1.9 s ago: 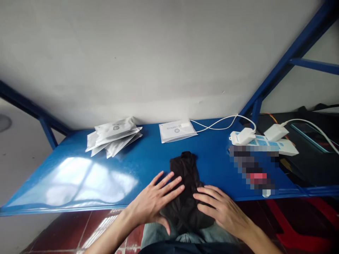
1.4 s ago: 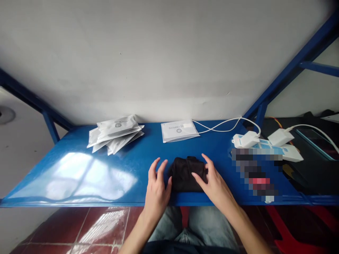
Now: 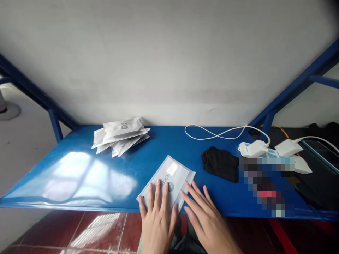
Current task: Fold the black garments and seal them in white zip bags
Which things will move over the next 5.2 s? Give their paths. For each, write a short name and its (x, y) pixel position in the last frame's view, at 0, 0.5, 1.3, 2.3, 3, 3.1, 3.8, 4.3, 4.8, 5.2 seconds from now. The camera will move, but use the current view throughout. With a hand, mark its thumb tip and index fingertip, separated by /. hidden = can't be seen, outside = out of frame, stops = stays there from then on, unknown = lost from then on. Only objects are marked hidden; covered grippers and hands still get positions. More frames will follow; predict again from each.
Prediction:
black garment: (220, 164) (220, 164) (229, 180) (198, 179) (200, 189) (197, 187) hidden hidden hidden hidden
white zip bag: (167, 185) (170, 181) (179, 179) (174, 181) (176, 184) (178, 183) (188, 165) (192, 173) (186, 173) (185, 174)
left hand: (171, 205)/(170, 186) (174, 193)/(173, 179) (189, 196)/(188, 196) (187, 189)/(187, 197) (191, 190)/(192, 198) (192, 191)/(193, 199) (184, 193)/(190, 176) (182, 196)/(188, 196) (180, 195)/(184, 198) (183, 201)/(188, 204)
right hand: (188, 206)/(179, 187) (201, 179)/(193, 165) (228, 177)/(214, 160) (198, 180)/(196, 168) (189, 184)/(187, 172) (186, 182)/(184, 171) (199, 160)/(196, 151) (199, 206)/(194, 197) (206, 183)/(204, 177) (198, 171)/(196, 172)

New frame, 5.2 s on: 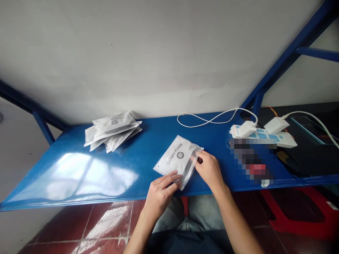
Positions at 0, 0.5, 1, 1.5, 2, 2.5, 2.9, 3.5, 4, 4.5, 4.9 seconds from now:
white zip bag: (178, 161) (177, 160) (182, 164) (176, 164) (177, 166) (171, 167) (103, 124) (124, 129) (162, 121) (161, 130) hidden
stack of filled white zip bags: (113, 131) (113, 131) (113, 131) (113, 131) (113, 131) (113, 131) (113, 131) (130, 136) (162, 131) (153, 129) (151, 128)
left hand: (176, 185)/(181, 186) (176, 187)/(180, 188) (167, 188)/(168, 194) (179, 170)/(177, 154) (185, 171)/(177, 151) (161, 170)/(153, 152) (81, 129)/(82, 118) (110, 129)/(109, 130) (147, 118)/(143, 115) (158, 146)/(151, 127) (142, 135)/(122, 114)
right hand: (191, 156)/(189, 158) (183, 190)/(178, 188) (203, 168)/(202, 168) (183, 164)/(177, 148) (180, 167)/(175, 152) (180, 162)/(187, 145) (106, 116)/(110, 109) (127, 123)/(132, 117) (167, 118)/(171, 113) (163, 139)/(161, 116) (152, 125)/(152, 107)

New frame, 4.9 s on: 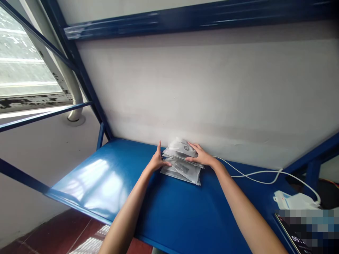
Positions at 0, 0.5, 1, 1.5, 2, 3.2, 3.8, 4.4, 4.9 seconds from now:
stack of filled white zip bags: (181, 161) (182, 160) (168, 156) stops
white zip bag: hidden hidden hidden (196, 208) (205, 217) (220, 208) (211, 206) (207, 170) (207, 170)
black garment: hidden hidden hidden hidden hidden hidden (217, 239) (241, 245) (241, 227)
left hand: (173, 165)/(161, 141) (179, 174)/(170, 147) (166, 167)/(153, 143) (196, 241)/(192, 206) outside/(208, 217) (216, 227)/(216, 227) (208, 207)/(207, 189) (223, 200)/(229, 193) outside/(245, 228)
right hand: (185, 159)/(188, 141) (185, 174)/(193, 153) (173, 158)/(174, 145) (207, 221)/(194, 205) (243, 252)/(232, 234) outside/(231, 235) (230, 250)/(219, 238) outside (279, 246)/(267, 232)

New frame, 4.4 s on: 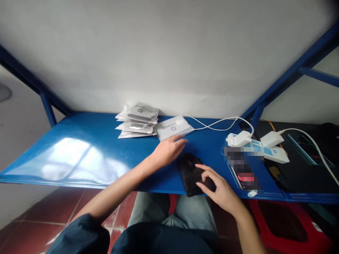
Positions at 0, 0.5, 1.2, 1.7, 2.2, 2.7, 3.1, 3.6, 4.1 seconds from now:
black garment: (193, 174) (194, 162) (193, 153) (174, 154) (172, 155) (172, 171) (173, 165) (169, 165) (163, 169)
left hand: (184, 148)/(189, 142) (209, 183)/(199, 163) (189, 163)/(191, 148) (161, 165)/(153, 149) (148, 161)/(149, 151) (155, 168)/(160, 162) (160, 139)/(162, 133) (173, 183)/(173, 163) (170, 181)/(167, 158)
right hand: (200, 182)/(203, 183) (218, 167)/(214, 162) (199, 162)/(198, 155) (203, 163)/(199, 152) (205, 163)/(205, 159) (209, 182)/(204, 170) (208, 142)/(205, 142) (184, 180)/(184, 162) (180, 178)/(180, 159)

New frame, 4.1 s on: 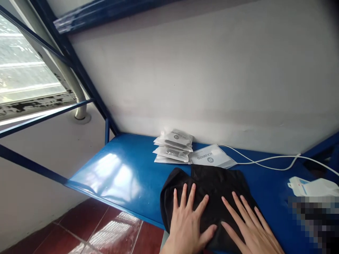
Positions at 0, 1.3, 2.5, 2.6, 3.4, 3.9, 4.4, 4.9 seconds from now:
white zip bag: (177, 138) (176, 138) (225, 200) (225, 198) (226, 198) (233, 200) (240, 197) (231, 193)
left hand: (214, 230)/(210, 196) (158, 137)/(159, 136) (265, 240)/(263, 234) (265, 238)/(263, 233) (263, 231)/(259, 230) (213, 223)/(207, 213) (228, 205)/(227, 208) (205, 183)/(201, 168)
right hand: (224, 229)/(224, 200) (191, 135)/(190, 135) (281, 246)/(268, 229) (277, 243)/(268, 234) (281, 238)/(270, 234) (285, 237)/(277, 231) (246, 225)/(235, 204) (250, 230)/(230, 215)

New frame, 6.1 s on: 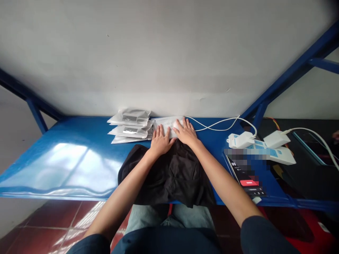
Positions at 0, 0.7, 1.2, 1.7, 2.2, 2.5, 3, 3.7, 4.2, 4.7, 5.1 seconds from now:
black garment: (168, 174) (161, 173) (163, 173) (163, 174) (164, 174) (164, 175) (167, 173) (169, 174) (169, 174) (168, 171) (162, 171)
left hand: (175, 138)/(169, 127) (185, 176)/(186, 161) (189, 160)/(189, 148) (197, 171)/(195, 171) (149, 164)/(145, 164) (165, 174)/(157, 151) (137, 164)/(136, 166) (151, 177)/(151, 177) (161, 157)/(164, 151) (157, 144)/(157, 133) (165, 171)/(165, 155)
right hand: (173, 129)/(177, 120) (194, 182)/(194, 162) (204, 162)/(206, 147) (209, 164)/(204, 152) (200, 168)/(196, 158) (199, 168)/(195, 158) (208, 160)/(199, 152) (211, 181)/(206, 177) (205, 163)/(197, 158) (196, 136)/(190, 126) (176, 170)/(178, 152)

